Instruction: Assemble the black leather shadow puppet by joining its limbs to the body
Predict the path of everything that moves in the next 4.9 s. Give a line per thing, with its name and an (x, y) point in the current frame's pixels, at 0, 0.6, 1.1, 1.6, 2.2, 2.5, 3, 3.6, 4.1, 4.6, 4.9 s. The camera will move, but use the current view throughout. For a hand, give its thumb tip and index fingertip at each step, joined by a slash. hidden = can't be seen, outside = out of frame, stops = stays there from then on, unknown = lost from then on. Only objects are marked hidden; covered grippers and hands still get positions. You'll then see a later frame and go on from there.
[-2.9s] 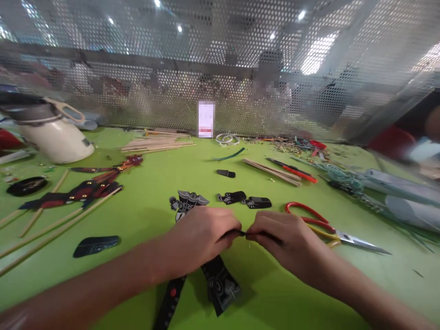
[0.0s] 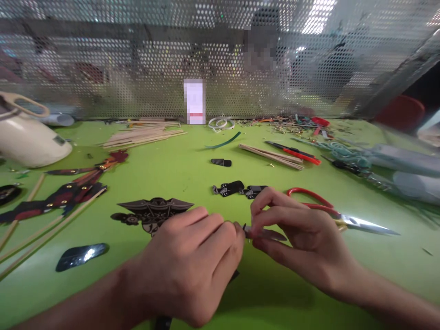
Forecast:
black leather shadow puppet: (157, 215) (161, 209) (159, 206) (161, 210) (204, 245) (203, 251) (191, 253) (199, 248) (199, 248) (199, 248) (203, 201)
black leather puppet leg piece: (82, 257) (82, 257) (82, 257) (82, 257) (82, 257) (82, 257) (82, 257) (82, 257) (77, 268) (40, 273) (40, 273)
black leather puppet forearm with hand: (230, 189) (230, 189) (230, 189) (230, 189) (230, 189) (230, 189) (230, 189) (230, 189) (230, 191) (256, 172) (251, 173)
left hand: (239, 247)/(236, 243) (238, 237)/(235, 239) (239, 232)/(237, 231) (239, 232)/(232, 237) (215, 210)/(223, 209) (156, 288)/(183, 271) (141, 326)/(171, 290) (71, 275)/(84, 247) (72, 272)/(75, 266) (135, 324)/(156, 295) (206, 260)/(206, 226)
right hand: (254, 233)/(251, 237) (251, 230)/(244, 234) (259, 232)/(246, 239) (250, 234)/(252, 244) (240, 225)/(237, 218) (249, 232)/(238, 218) (220, 294)/(199, 286) (255, 225)/(242, 215) (238, 194)/(233, 179) (268, 170)/(253, 167) (224, 159)/(224, 154)

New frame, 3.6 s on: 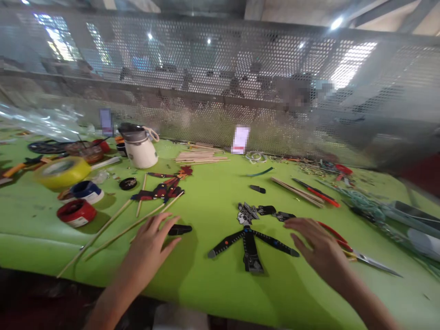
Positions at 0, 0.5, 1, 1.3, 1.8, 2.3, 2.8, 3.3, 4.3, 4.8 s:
black leather shadow puppet: (250, 244) (250, 244) (250, 244) (251, 214) (247, 207) stops
black leather puppet leg piece: (179, 230) (176, 237) (179, 231) (179, 231) (179, 227) (176, 235) (241, 235) (262, 223) (261, 236) (261, 236)
striped black leather puppet leg piece: (258, 189) (258, 189) (258, 189) (258, 189) (260, 187) (257, 226) (254, 237) (251, 235) (258, 278) (263, 223)
black leather puppet forearm with hand: (266, 210) (266, 212) (286, 202) (281, 202) stops
left hand: (178, 239)/(183, 225) (174, 238)/(173, 235) (228, 267)/(237, 257) (255, 252)/(254, 231) (175, 233)/(175, 222) (179, 237)/(172, 237) (250, 242)/(238, 241) (252, 264)/(259, 244) (257, 297)/(267, 295) (257, 245)/(267, 234)
right hand: (289, 237)/(280, 229) (271, 216)/(267, 204) (296, 203)/(284, 198) (260, 187)/(259, 182) (253, 186)/(254, 183) (251, 213)/(259, 212) (263, 222)/(261, 224) (259, 218)/(258, 222) (260, 216)/(261, 220) (266, 225)/(263, 227)

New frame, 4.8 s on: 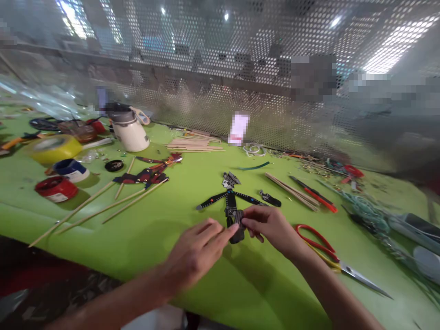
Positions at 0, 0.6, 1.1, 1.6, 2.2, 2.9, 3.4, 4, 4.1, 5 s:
black leather puppet leg piece: (237, 236) (231, 233) (220, 227) (223, 224) (222, 226) (222, 230) stops
striped black leather puppet leg piece: (238, 219) (239, 229) (238, 228) (237, 228) (238, 228) stops
scissors with red and yellow handles: (340, 265) (340, 265) (340, 265) (340, 265) (340, 265) (340, 265) (340, 265) (340, 265) (340, 265) (301, 234)
left hand: (225, 242)/(237, 232) (217, 233)/(229, 224) (212, 220)/(228, 218) (214, 219)/(229, 214) (211, 221)/(226, 222) (211, 223)/(226, 225) stops
right hand: (240, 222)/(239, 224) (241, 222)/(237, 220) (241, 223)/(236, 217) (240, 222)/(234, 214) (241, 222)/(234, 214) (242, 223)/(234, 215) (240, 224)/(233, 217) (241, 228)/(234, 221) (240, 227)/(234, 220) (275, 215)/(263, 213)

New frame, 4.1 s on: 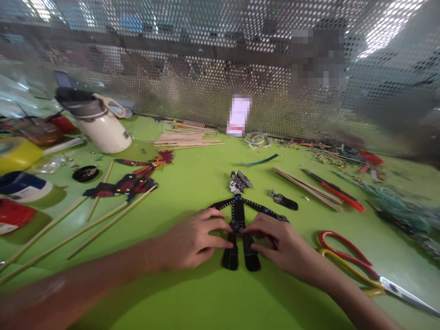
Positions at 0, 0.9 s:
scissors with red and yellow handles: (379, 280) (325, 242)
right hand: (253, 243)/(244, 235) (302, 232)/(284, 228)

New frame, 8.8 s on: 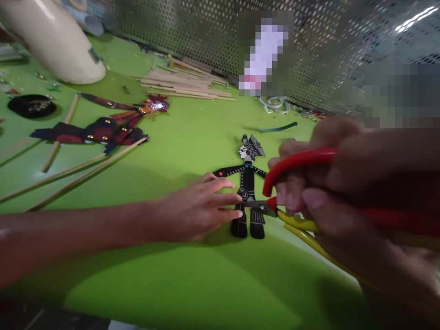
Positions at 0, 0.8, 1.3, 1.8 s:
scissors with red and yellow handles: (278, 209) (299, 217) (299, 237) (333, 210)
right hand: (312, 220)/(335, 224) (299, 195)/(322, 181) unknown

